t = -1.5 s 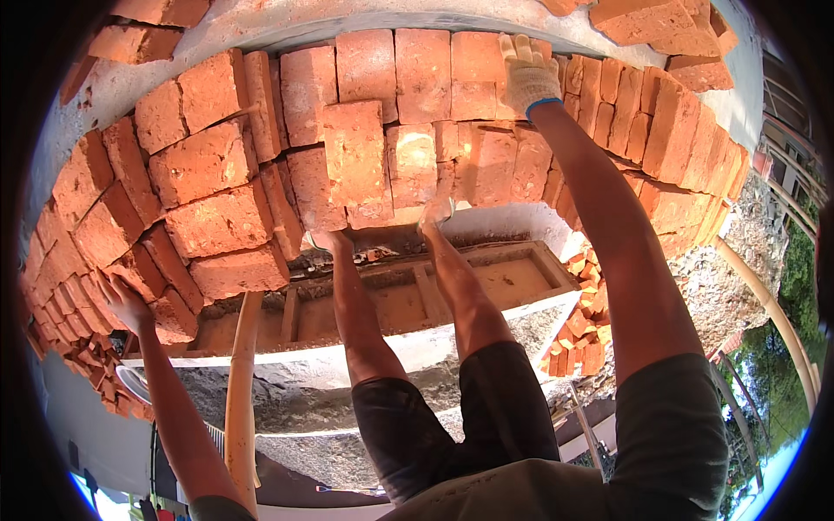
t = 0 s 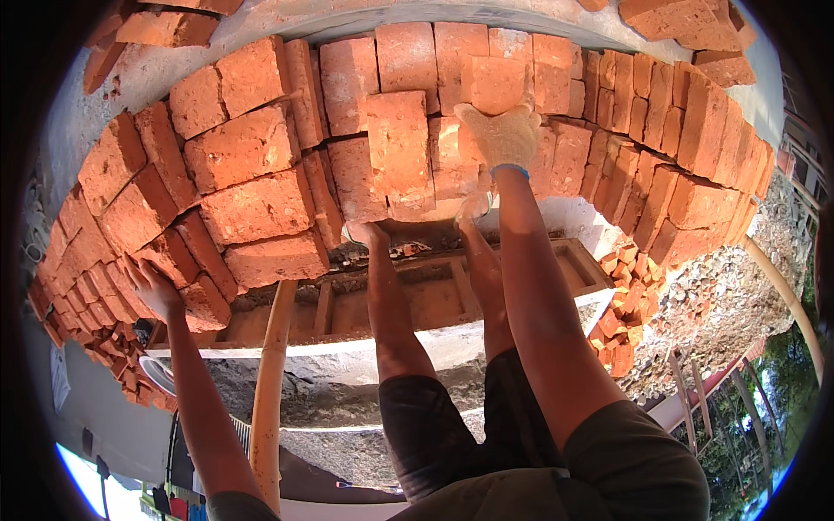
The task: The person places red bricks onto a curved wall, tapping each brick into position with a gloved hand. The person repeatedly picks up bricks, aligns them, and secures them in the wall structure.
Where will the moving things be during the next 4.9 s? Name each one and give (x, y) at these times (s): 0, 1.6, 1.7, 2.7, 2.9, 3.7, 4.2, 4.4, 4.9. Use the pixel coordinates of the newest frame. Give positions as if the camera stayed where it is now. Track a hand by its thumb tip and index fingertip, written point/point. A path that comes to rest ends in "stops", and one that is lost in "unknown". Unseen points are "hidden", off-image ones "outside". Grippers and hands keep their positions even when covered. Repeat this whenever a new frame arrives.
red clay brick: (397, 143) (397, 143) (397, 143) (397, 143) (397, 143) (371, 102) (354, 77) (398, 120) (384, 85)
red clay brick: (496, 89) (384, 142) (384, 142) (503, 95) (523, 105) (523, 99) stops
left hand: (140, 259)/(125, 254) (139, 264)/(125, 258) (139, 264)/(125, 258) (150, 258)/(132, 251) (147, 257)/(129, 250) (167, 252)/(137, 250) (152, 264)/(130, 259) stops
right hand: (451, 114)/(512, 101) (500, 156)/(520, 145) (515, 158)/(537, 154) (463, 123)/(527, 94) (491, 74)/(526, 60) (385, 29)/(379, 33) (338, 53)/(353, 49) (364, 142)/(418, 98) (366, 133)/(420, 73)

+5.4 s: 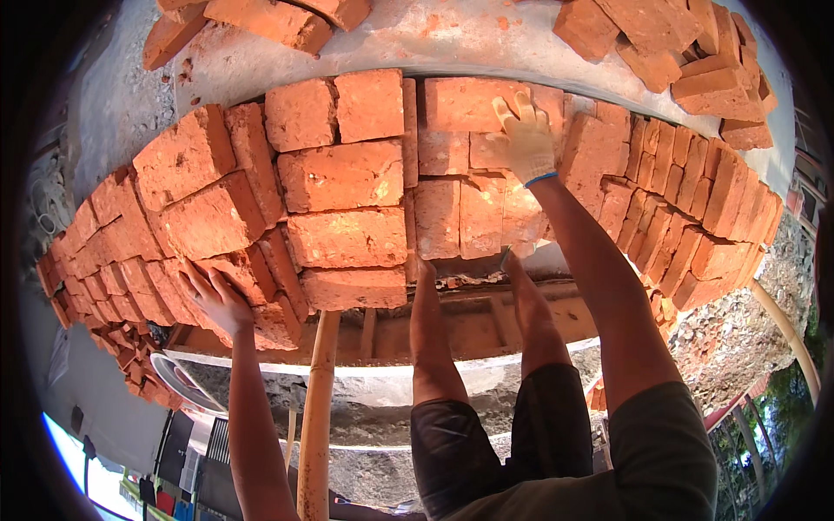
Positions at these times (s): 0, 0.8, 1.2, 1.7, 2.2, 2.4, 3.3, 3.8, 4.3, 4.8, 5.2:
red clay brick: (589, 156) (565, 162) (484, 171) (466, 154) stops
red clay brick: hidden hidden hidden outside outside outside (460, 215) (469, 206) (462, 210) stops
red clay brick: (268, 21) (268, 21) (268, 21) (268, 21) (268, 21) (268, 21) (268, 21) (268, 21) (268, 21) (305, 52) (493, 288)
left hand: (208, 271)/(183, 262) (204, 269)/(180, 260) (206, 269)/(183, 258) (214, 268)/(188, 259) (223, 260)/(193, 252) (221, 260)/(191, 253) (200, 267)/(177, 256) (211, 266)/(183, 256) (223, 262)/(193, 254) (230, 258)/(197, 250) (214, 263)/(186, 254)
right hand: (493, 136)/(496, 100) (546, 193)/(585, 159) (510, 200)/(496, 157) (478, 181)/(477, 148) (322, 5)/outside (325, 4)/outside (498, 212)/(492, 191) (489, 210)/(500, 202) (486, 166)/(509, 143) (370, 83)/(404, 46) (513, 301)/(524, 283)

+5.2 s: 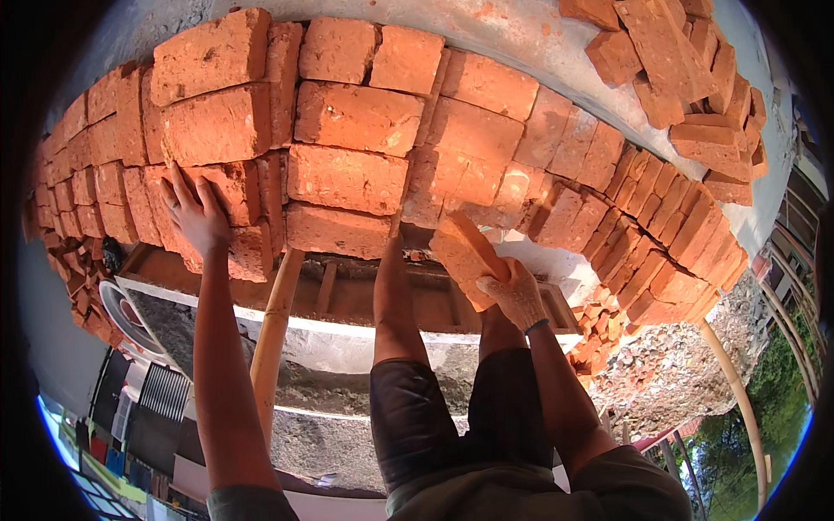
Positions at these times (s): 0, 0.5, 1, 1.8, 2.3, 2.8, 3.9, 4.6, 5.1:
red clay brick: (469, 259) (452, 223) (441, 220) stops
red clay brick: hidden hidden hidden outside (347, 75) (342, 78) (325, 85) stops
red clay brick: hidden hidden hidden hidden outside outside outside (400, 89) (402, 93)
left hand: (199, 177)/(171, 164) (187, 179)/(163, 165) (208, 179)/(180, 165) (221, 176)/(187, 161) stops
right hand: (483, 277)/(496, 263) (477, 232)/(473, 233) (489, 205)/(505, 201) outside (372, 115)/(386, 102) (339, 134)/(383, 140) (493, 31)/(476, 42) (417, 52)/(477, 27) outside

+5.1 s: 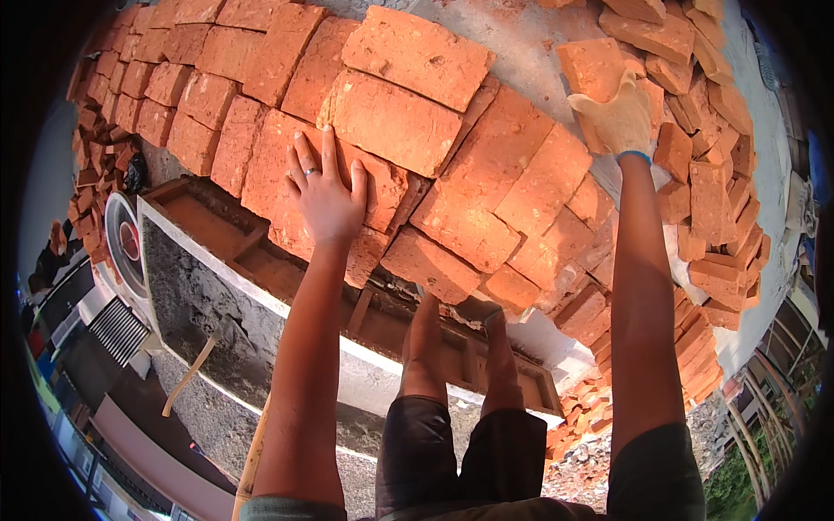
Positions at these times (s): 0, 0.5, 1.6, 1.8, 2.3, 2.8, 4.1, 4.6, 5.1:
red clay brick: (594, 81) (457, 284) (430, 237) stops
red clay brick: (710, 202) (710, 202) (710, 202) (710, 202) (704, 220) (470, 266) (479, 266) stops
red clay brick: hidden hidden hidden hidden hidden (719, 212) (714, 202) (689, 278) (563, 228)
left hand: (357, 161)/(328, 128) (357, 161)/(327, 127) (345, 165)/(318, 132) (342, 165)/(316, 132) (337, 157)/(310, 126) (346, 159)/(317, 126) (318, 155)/(298, 125) (319, 155)/(299, 124) (333, 158)/(308, 127)
right hand: (579, 105)/(634, 76) (430, 297)/(487, 272) (612, 101)/(657, 106) (684, 154)/(721, 165) (693, 224)/(706, 238) (473, 295)/(482, 288) (708, 210)/(730, 199) (657, 271)/(663, 268) (568, 217)/(559, 223)

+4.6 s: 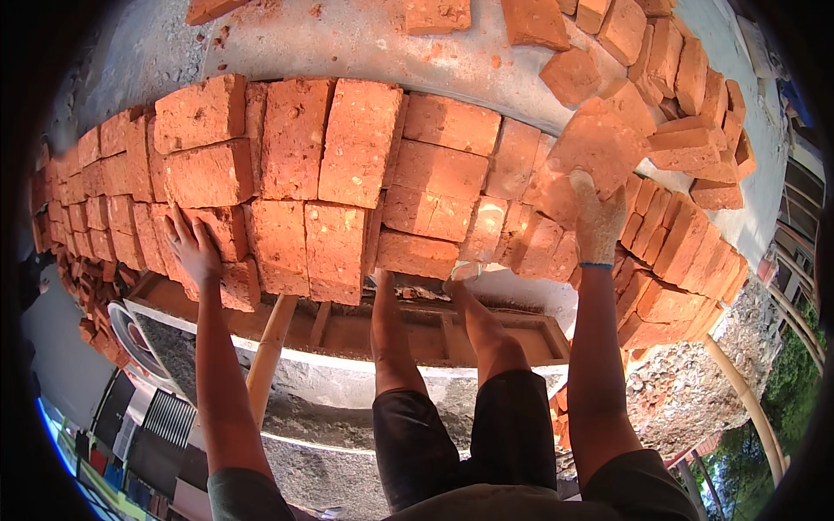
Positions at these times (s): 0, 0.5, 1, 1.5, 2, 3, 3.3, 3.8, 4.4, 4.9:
red clay brick: (590, 159) (422, 173) (422, 162) stops
red clay brick: hidden hidden outside outside (515, 189) hidden hidden (476, 164) stops
red clay brick: hidden hidden outside outside outside outside outside (451, 246) (413, 235) (405, 239)
left hand: (194, 219)/(173, 204) (202, 217)/(178, 204) (215, 219)/(188, 204) (220, 220)/(193, 205) (209, 222)/(184, 207) (224, 222)/(196, 207) (220, 220)/(192, 205) (204, 217)/(180, 203) (203, 218)/(179, 203) (226, 219)/(198, 204)
right hand: (574, 168)/(588, 162) (452, 155)/(452, 164) (461, 125)/(488, 122) outside (525, 157)/(536, 156) outside outside (454, 260)/(458, 253) (405, 259)/(424, 256) outside

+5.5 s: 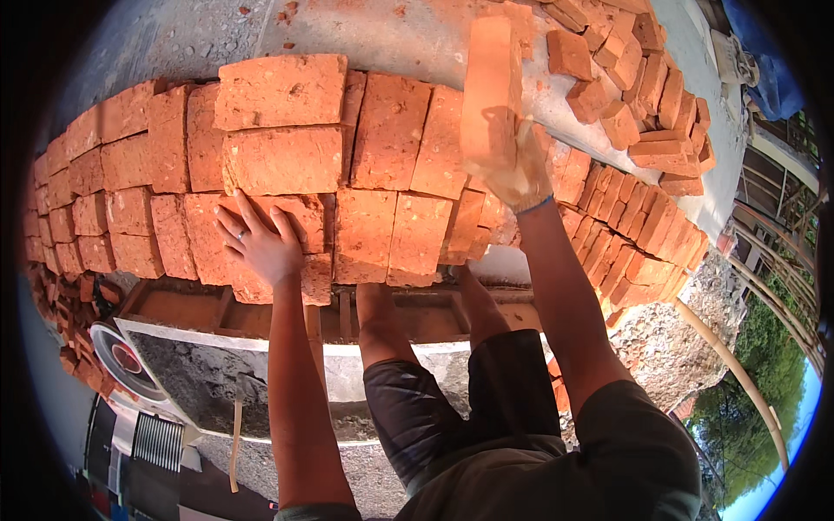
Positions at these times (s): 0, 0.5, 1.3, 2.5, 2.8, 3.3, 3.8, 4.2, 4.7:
red clay brick: (491, 94) (483, 227) (498, 230) stops
red clay brick: outside outside outside (541, 156) (508, 145) (504, 133) stops
red clay brick: hidden hidden (661, 155) (661, 155) (661, 155) (661, 155) (657, 151) (658, 157) (493, 181)
left hand: (274, 208)/(236, 192) (240, 210)/(209, 193) (291, 210)/(254, 194) (250, 214)/(219, 199) (360, 191)/(330, 160) (457, 148)/(438, 106) stops
right hand: (527, 114)/(489, 100) (480, 244)/(490, 235) (341, 2)/outside (528, 191)/(558, 161) (502, 174)/(510, 129) (504, 163)/(505, 118) (646, 141)/(671, 171) (652, 153)/(677, 176) (484, 215)/(493, 168)

